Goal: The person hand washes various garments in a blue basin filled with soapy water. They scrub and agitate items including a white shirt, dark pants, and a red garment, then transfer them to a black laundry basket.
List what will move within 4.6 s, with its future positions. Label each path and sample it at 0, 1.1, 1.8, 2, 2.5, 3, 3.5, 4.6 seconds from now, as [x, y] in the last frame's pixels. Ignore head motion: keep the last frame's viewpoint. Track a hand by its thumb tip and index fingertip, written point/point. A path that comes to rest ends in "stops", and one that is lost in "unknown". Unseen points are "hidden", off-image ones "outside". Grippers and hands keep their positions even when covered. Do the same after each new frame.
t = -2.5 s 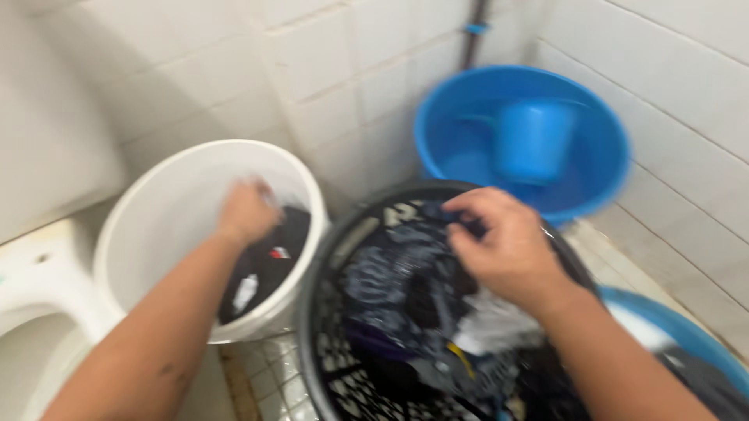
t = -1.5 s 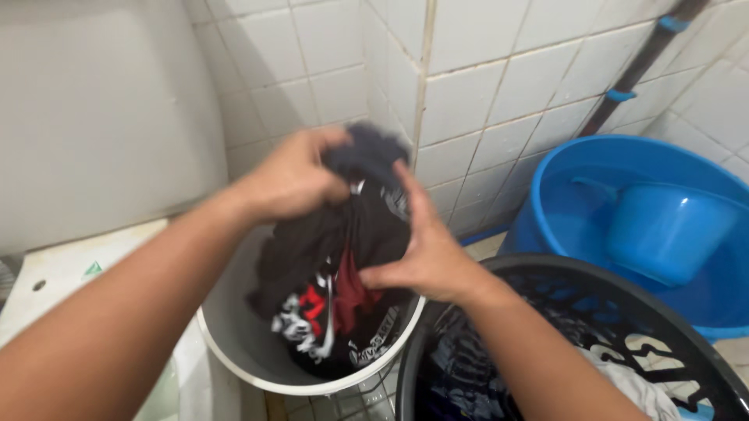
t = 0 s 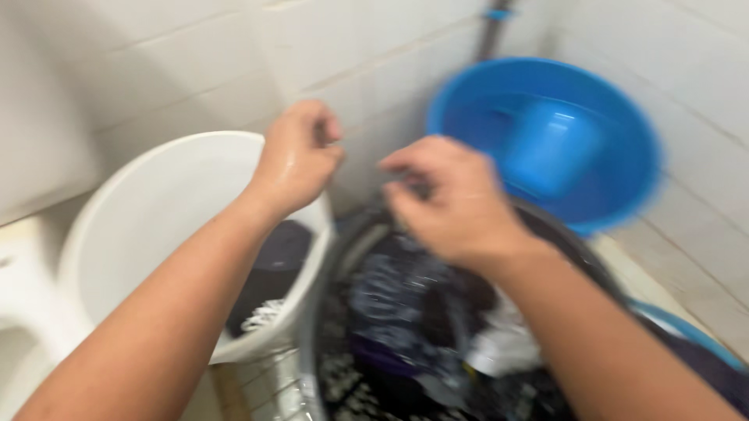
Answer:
black shirt with white graphic: [264, 298] [258, 228] outside outside [665, 344] hidden hidden hidden
red and white shorts: hidden [250, 277] [250, 277] [250, 277] [250, 277] [250, 277] [290, 282] [563, 147]
dark navy garment: hidden hidden [267, 244] [267, 244] [267, 244] [267, 244] [282, 235] hidden
left hand: [334, 153]/[328, 139] [273, 217]/[290, 186] outside outside [626, 256]/[638, 231] [282, 166]/[279, 162] [270, 308]/[306, 249] outside
right hand: [394, 193]/[389, 172] [294, 191]/[288, 170] outside outside [605, 379]/[622, 331] [311, 202]/[311, 185] [281, 189]/[274, 180] [536, 166]/[558, 111]

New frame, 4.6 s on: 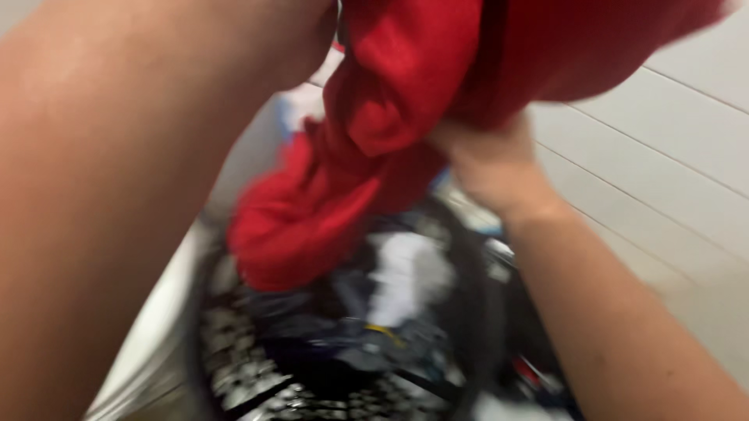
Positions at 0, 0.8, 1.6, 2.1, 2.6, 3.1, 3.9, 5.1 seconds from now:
red and white shorts: [404, 105] [604, 395] [631, 371] [622, 394] [658, 400] [664, 387] [634, 404] [561, 408]
dark navy garment: hidden [630, 308] [592, 301] [626, 315] [657, 317] [681, 315] stops
left hand: [603, 8]/outside [585, 329]/[588, 290] [610, 380]/[632, 345] [615, 409]/[609, 375] [548, 362]/[560, 345] [532, 362]/[540, 335] [586, 360]/[601, 345] [508, 368]/[502, 370]
right hand: [439, 133]/[451, 83] [608, 392]/[644, 324] [590, 346]/[604, 314] [706, 330]/[709, 323] [684, 364]/[704, 354] [627, 379]/[651, 347] [699, 412]/[685, 383] [579, 392]/[576, 370]

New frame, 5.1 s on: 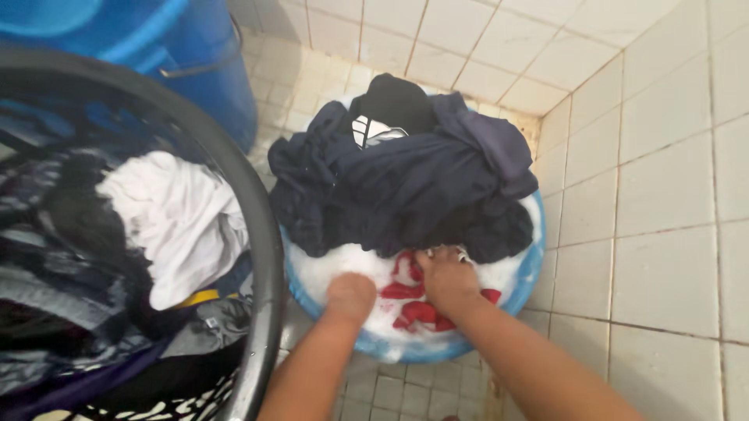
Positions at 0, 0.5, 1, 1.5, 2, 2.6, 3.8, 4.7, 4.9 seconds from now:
red and white shorts: [421, 298] [472, 266] [436, 274] [434, 255] [490, 236] [416, 294] [406, 241] [410, 287] [408, 286]
left hand: [368, 284]/[366, 287] [399, 248]/[424, 229] [390, 302]/[389, 282] [439, 309]/[394, 224] [398, 300]/[399, 246] [398, 313]/[393, 291] [354, 227]/[366, 182] [389, 304]/[402, 282] [380, 308]/[395, 289]
right hand: [429, 275]/[421, 255] [540, 253]/[524, 208] [398, 316]/[397, 285] [439, 238]/[430, 210] [526, 224]/[521, 200] [426, 288]/[418, 272] [396, 283]/[387, 243] [426, 294]/[420, 263] [426, 284]/[427, 279]

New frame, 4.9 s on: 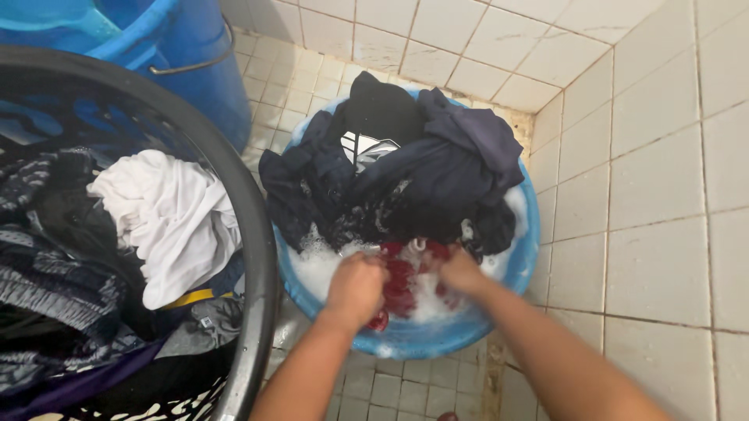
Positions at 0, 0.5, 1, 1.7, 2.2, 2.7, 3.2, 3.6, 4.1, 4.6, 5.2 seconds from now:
red and white shorts: [407, 276] [413, 262] [416, 174] [405, 248] [397, 290] [452, 210] [399, 192] [444, 174] [418, 255] [395, 289] [423, 197]
left hand: [380, 299]/[394, 279] [404, 299]/[394, 248] [367, 159]/[377, 124] [369, 222]/[372, 205] [385, 308]/[386, 285] [420, 265]/[407, 212] [372, 185]/[373, 138] [461, 262]/[409, 158] [383, 284]/[393, 235] [386, 319]/[392, 278] [431, 246]/[391, 182]
right hand: [425, 273]/[426, 269] [418, 252]/[417, 241] [458, 190]/[431, 164] [426, 263]/[415, 234] [421, 305]/[409, 277] [482, 215]/[452, 173] [429, 259]/[414, 169] [458, 177]/[455, 131] [440, 270]/[430, 206] [419, 296]/[416, 277] [425, 243]/[421, 149]

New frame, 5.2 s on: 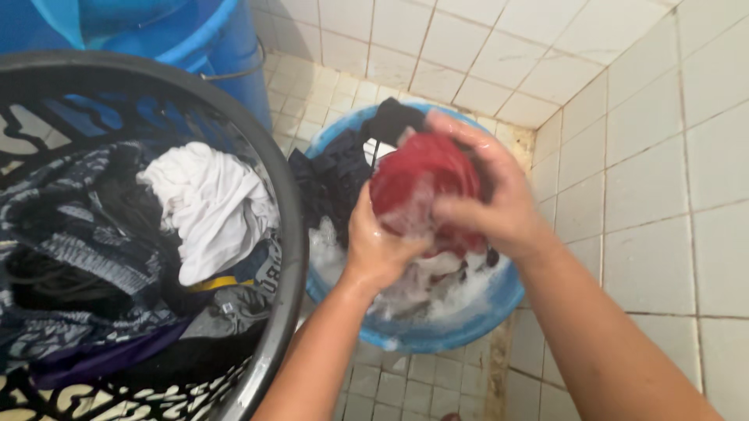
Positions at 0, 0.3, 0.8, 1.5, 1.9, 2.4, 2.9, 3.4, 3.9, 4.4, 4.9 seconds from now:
red and white shorts: [428, 193] [434, 198] [418, 296] [427, 275] [433, 178] [455, 191] [424, 148] [406, 199] [448, 140] [136, 210] [136, 210]
dark navy garment: [342, 181] [342, 181] [342, 181] [342, 181] [342, 181] [342, 181] [342, 181] [342, 181] [342, 181] [342, 181] [413, 220]
left hand: [434, 237]/[402, 184] [435, 235]/[424, 185] [396, 311]/[401, 251] [432, 309]/[399, 233] [401, 203]/[372, 159] [458, 223]/[431, 151] [394, 166]/[393, 140] [403, 190]/[378, 169] [438, 147]/[368, 90] [249, 57]/outside [407, 255]/[379, 199]
right hand: [429, 221]/[427, 153] [406, 214]/[413, 181] [426, 286]/[427, 264] [416, 278]/[411, 249] [450, 199]/[429, 150] [399, 246]/[391, 220] [451, 213]/[400, 215] [397, 274]/[391, 219] [401, 231]/[410, 158] [152, 214]/[133, 124] [429, 227]/[435, 221]

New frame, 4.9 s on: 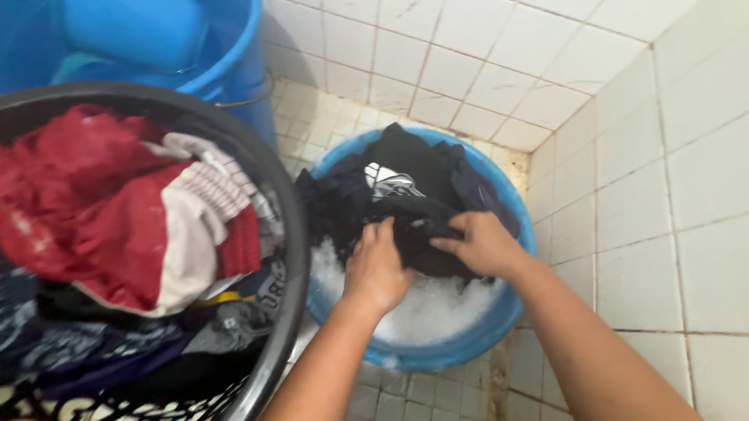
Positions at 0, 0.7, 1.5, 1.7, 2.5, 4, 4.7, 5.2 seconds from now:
dark navy garment: [421, 234] [416, 288] [408, 293] [410, 287] [420, 218] [404, 286] [425, 232] [417, 263]
left hand: [414, 268]/[389, 212] [389, 275]/[389, 248] [380, 301]/[380, 296] [397, 309]/[390, 271] [382, 180]/[383, 179] [400, 321]/[375, 263] [400, 205]/[396, 178] [397, 255]/[389, 244]
right hand: [437, 242]/[443, 235] [424, 325]/[432, 289] [442, 304]/[438, 297] [430, 273]/[429, 266] [463, 197]/[420, 191] [413, 264]/[412, 261] [453, 239]/[409, 219] [438, 291]/[449, 269]

